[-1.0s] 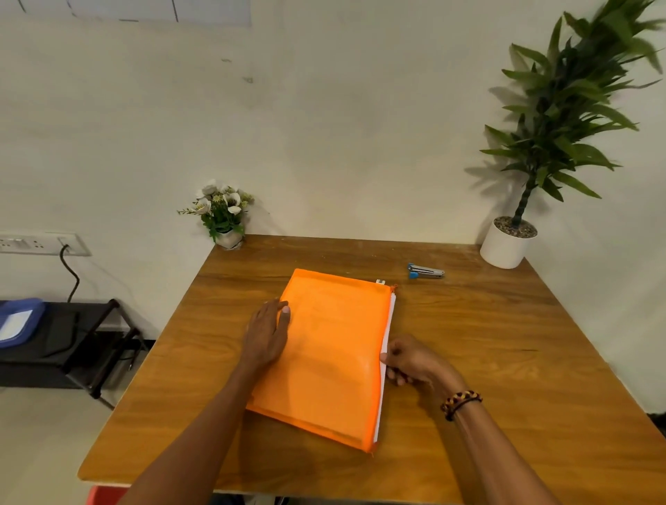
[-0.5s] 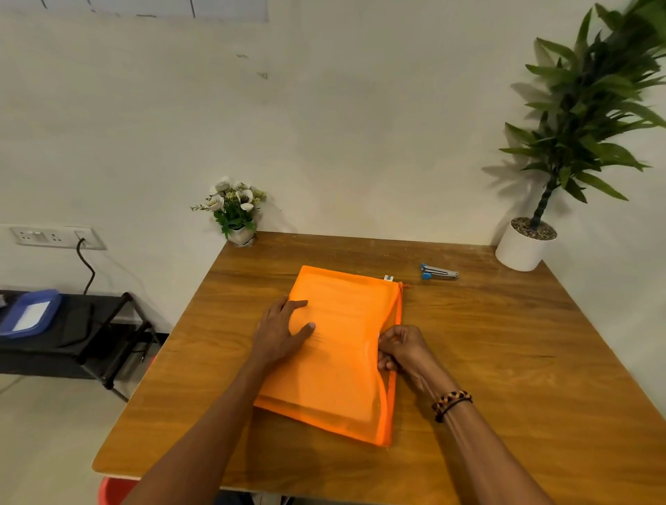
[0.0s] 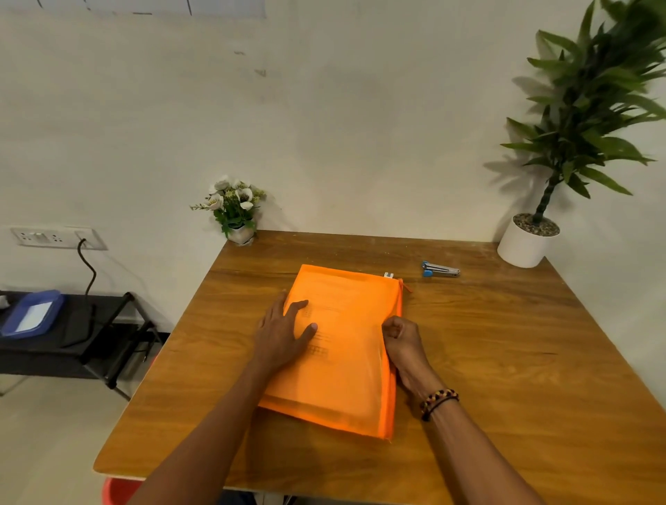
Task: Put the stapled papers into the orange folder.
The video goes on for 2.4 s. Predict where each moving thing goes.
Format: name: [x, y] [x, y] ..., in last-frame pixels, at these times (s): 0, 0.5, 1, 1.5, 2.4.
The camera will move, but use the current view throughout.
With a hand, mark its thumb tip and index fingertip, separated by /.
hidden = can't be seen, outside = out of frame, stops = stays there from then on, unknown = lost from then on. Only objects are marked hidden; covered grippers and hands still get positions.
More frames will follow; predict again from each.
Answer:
left hand: [316, 324]/[304, 301] [346, 320]/[352, 293] [388, 302]/[389, 282] [388, 291]/[391, 274] [392, 304]/[387, 283]
right hand: [379, 334]/[375, 332] [386, 331]/[404, 303] [404, 286]/[408, 280] [397, 292]/[393, 282] [412, 411]/[412, 390]

